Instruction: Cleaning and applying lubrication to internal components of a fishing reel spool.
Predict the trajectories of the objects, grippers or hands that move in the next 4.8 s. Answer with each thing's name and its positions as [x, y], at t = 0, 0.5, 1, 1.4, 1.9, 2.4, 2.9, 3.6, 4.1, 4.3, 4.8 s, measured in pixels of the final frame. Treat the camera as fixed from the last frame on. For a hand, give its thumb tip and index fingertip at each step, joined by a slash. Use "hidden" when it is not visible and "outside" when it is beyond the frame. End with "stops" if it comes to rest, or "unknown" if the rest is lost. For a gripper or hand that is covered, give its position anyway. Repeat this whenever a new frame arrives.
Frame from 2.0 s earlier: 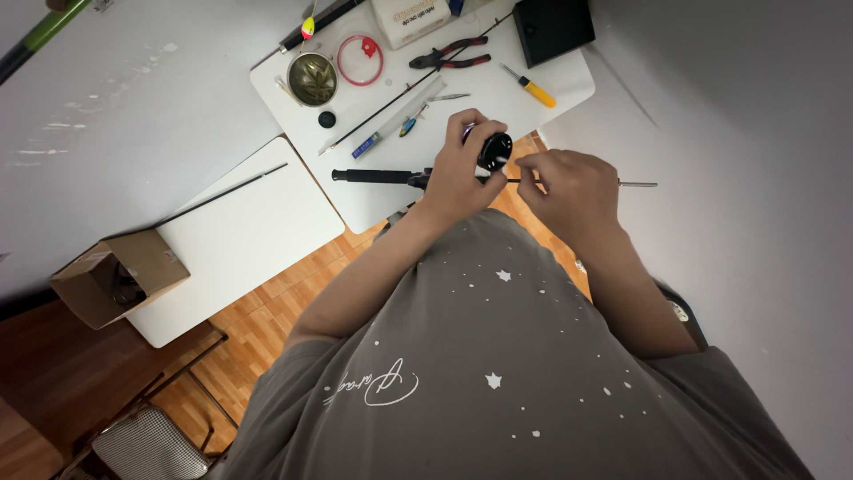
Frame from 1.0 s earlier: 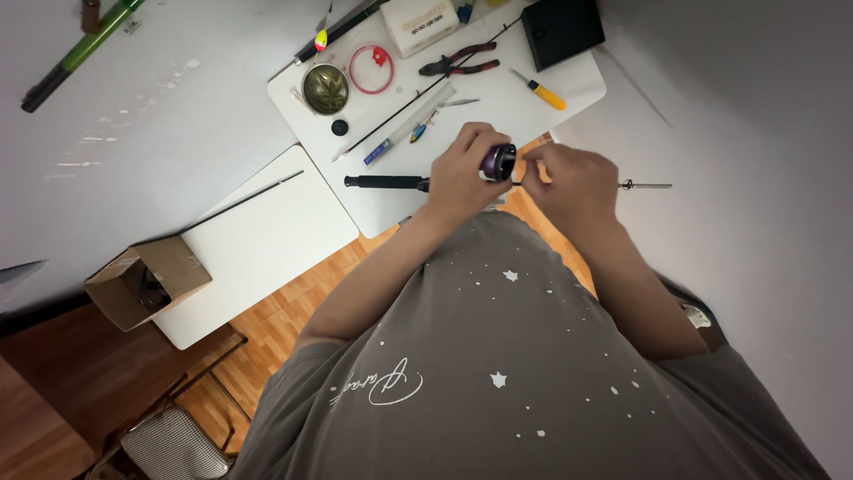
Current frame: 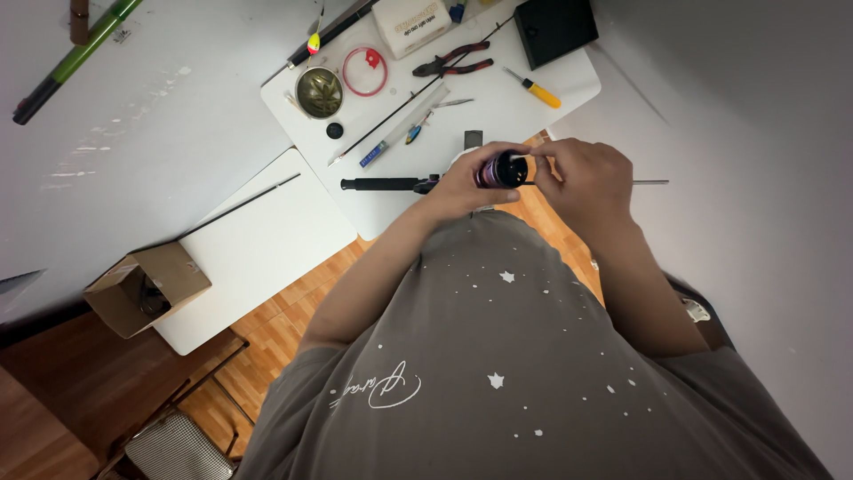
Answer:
cotton swab: [525, 156] [530, 159] [515, 173] [510, 169] [519, 160] [525, 165] [519, 165] [524, 158] [524, 160] [517, 160] [516, 173]
left hand: [517, 200]/[527, 153] [505, 178]/[514, 135] [502, 178]/[500, 134] [494, 170]/[501, 141] [505, 176]/[514, 147] [497, 178]/[513, 141] [500, 186]/[507, 158] [495, 168]/[500, 156] [507, 181]/[496, 137] [503, 179]/[500, 128] [501, 175]/[507, 141]
right hand: [541, 157]/[543, 154] [548, 162]/[549, 163] [529, 180]/[533, 181] [521, 181]/[525, 180] [530, 159]/[526, 168] [535, 171]/[536, 171] [531, 168]/[538, 166] [544, 166]/[546, 165] [544, 168]/[544, 169] [539, 168]/[543, 173] [524, 183]/[527, 175]

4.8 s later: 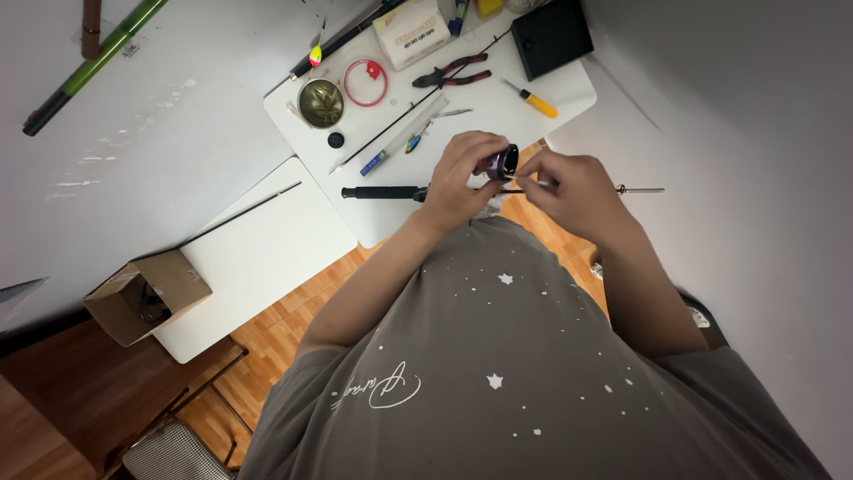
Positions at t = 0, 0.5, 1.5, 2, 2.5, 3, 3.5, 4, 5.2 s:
cotton swab: [514, 176] [517, 171] [522, 160] [513, 162] [514, 153] [508, 169] stops
left hand: [500, 178]/[506, 144] [506, 180]/[502, 139] [497, 182]/[504, 149] [495, 178]/[484, 154] [498, 179]/[491, 160] [490, 171]/[480, 156] [500, 179]/[480, 166] [500, 179]/[481, 166] [500, 180]/[487, 167]
right hand: [523, 186]/[526, 178] [529, 173]/[535, 173] [534, 168]/[540, 166] [526, 171]/[532, 168] [523, 160]/[527, 157] [525, 180]/[529, 178] [516, 178]/[522, 175] [517, 174]/[525, 174] [509, 184]/[517, 180]

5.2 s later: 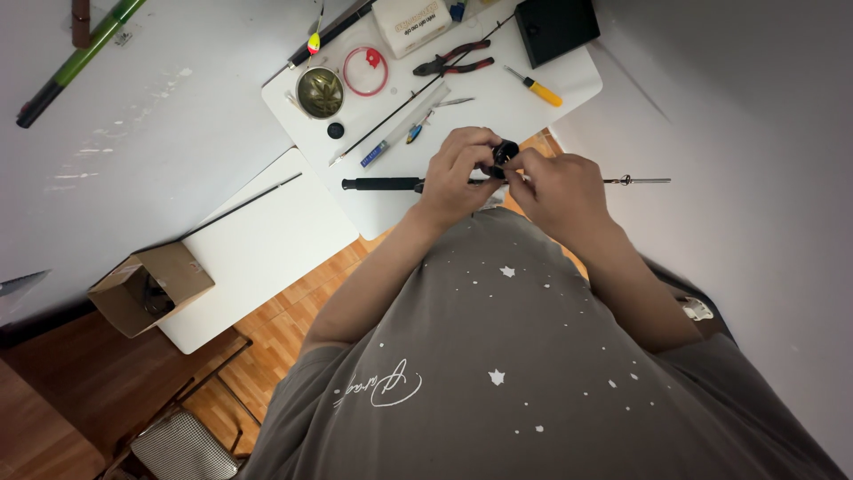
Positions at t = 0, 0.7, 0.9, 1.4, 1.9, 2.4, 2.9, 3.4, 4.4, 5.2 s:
right hand: [510, 176]/[518, 172] [514, 166]/[525, 166] [521, 165]/[534, 163] [521, 166]/[532, 165] [522, 174]/[533, 173] [518, 163]/[528, 162] [508, 175]/[509, 165] [507, 175]/[497, 165] [518, 166]/[508, 161] [510, 159]/[507, 160]

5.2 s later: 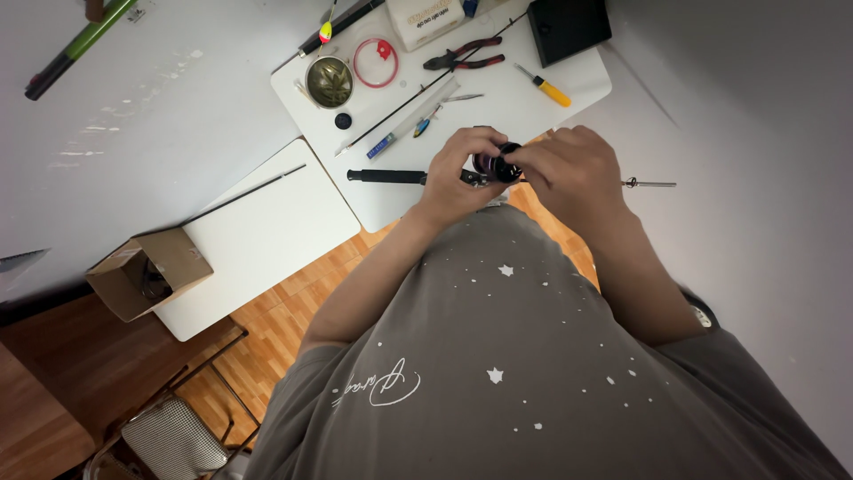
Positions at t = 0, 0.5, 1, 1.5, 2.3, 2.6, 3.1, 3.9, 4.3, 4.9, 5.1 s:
right hand: [520, 159]/[517, 159] [522, 160]/[521, 161] [521, 164]/[522, 165] [531, 160]/[532, 162] [518, 174]/[527, 182] [527, 159]/[537, 172] [524, 173]/[533, 183] [527, 159]/[542, 173] [524, 159]/[535, 170] [524, 163]/[538, 177] [516, 171]/[530, 182]

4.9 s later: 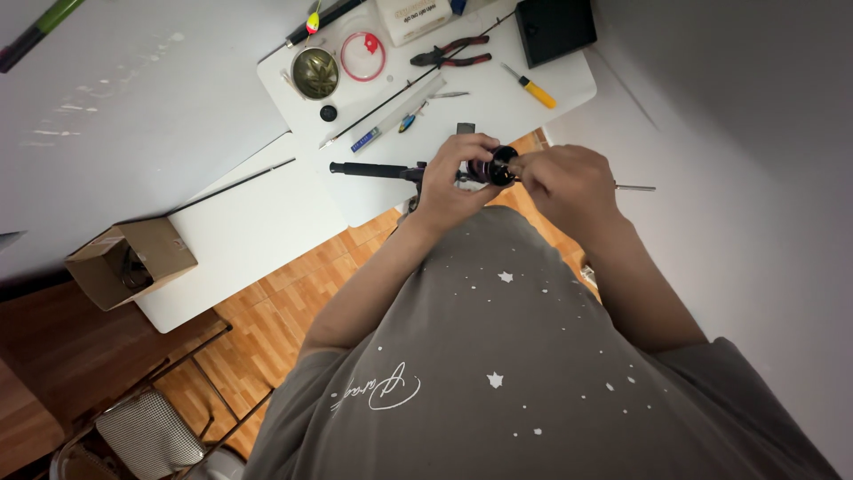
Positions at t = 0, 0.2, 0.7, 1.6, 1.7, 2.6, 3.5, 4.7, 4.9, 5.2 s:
purple and black fishing reel spool: [493, 165] [496, 166] [489, 162] [494, 167] [493, 166] [496, 168] [502, 170] [498, 165] [495, 160] [482, 150]
left hand: [507, 182]/[486, 155] [509, 183]/[489, 154] [508, 183]/[484, 142] [509, 183]/[490, 150] [509, 181]/[491, 150] [511, 183]/[497, 151] [512, 184]/[502, 151] [509, 180]/[498, 148] [509, 181]/[488, 132] [467, 134]/[485, 118]
right hand: [521, 166]/[535, 181] [513, 175]/[527, 186] [523, 164]/[539, 179] [522, 168]/[530, 185] [523, 168]/[525, 180] [532, 165]/[527, 171] [529, 179]/[535, 192] [521, 179]/[534, 198] [529, 176]/[546, 197] [535, 159]/[550, 174]

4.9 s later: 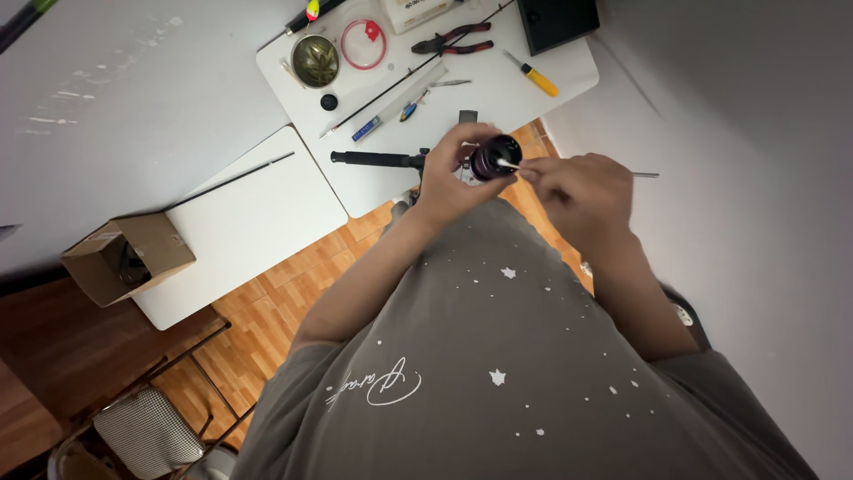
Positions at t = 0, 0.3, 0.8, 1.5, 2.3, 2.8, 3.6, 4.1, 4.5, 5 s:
purple and black fishing reel spool: [496, 157] [483, 147] [475, 151] [496, 143] [499, 142] [491, 146] [506, 132] [511, 128] [512, 138] [512, 130]
cotton swab: [510, 165] [519, 156] [508, 147] [521, 138] [516, 143] [508, 147] [522, 127] [527, 131] [528, 128] [517, 143]
left hand: [510, 179]/[489, 129] [467, 131]/[486, 115] [453, 128]/[488, 130] [489, 157]/[485, 108] [492, 160]/[498, 109] [487, 157]/[498, 112] [507, 140]/[498, 96] [513, 148]/[492, 91] stops
right hand: [530, 173]/[547, 195] [536, 156]/[552, 171] [528, 150]/[541, 163] [532, 142]/[546, 154] [533, 153]/[525, 141] [526, 159]/[522, 146] [535, 139]/[535, 129] [534, 144]/[533, 136] [543, 138]/[544, 128] [538, 147]/[532, 138]

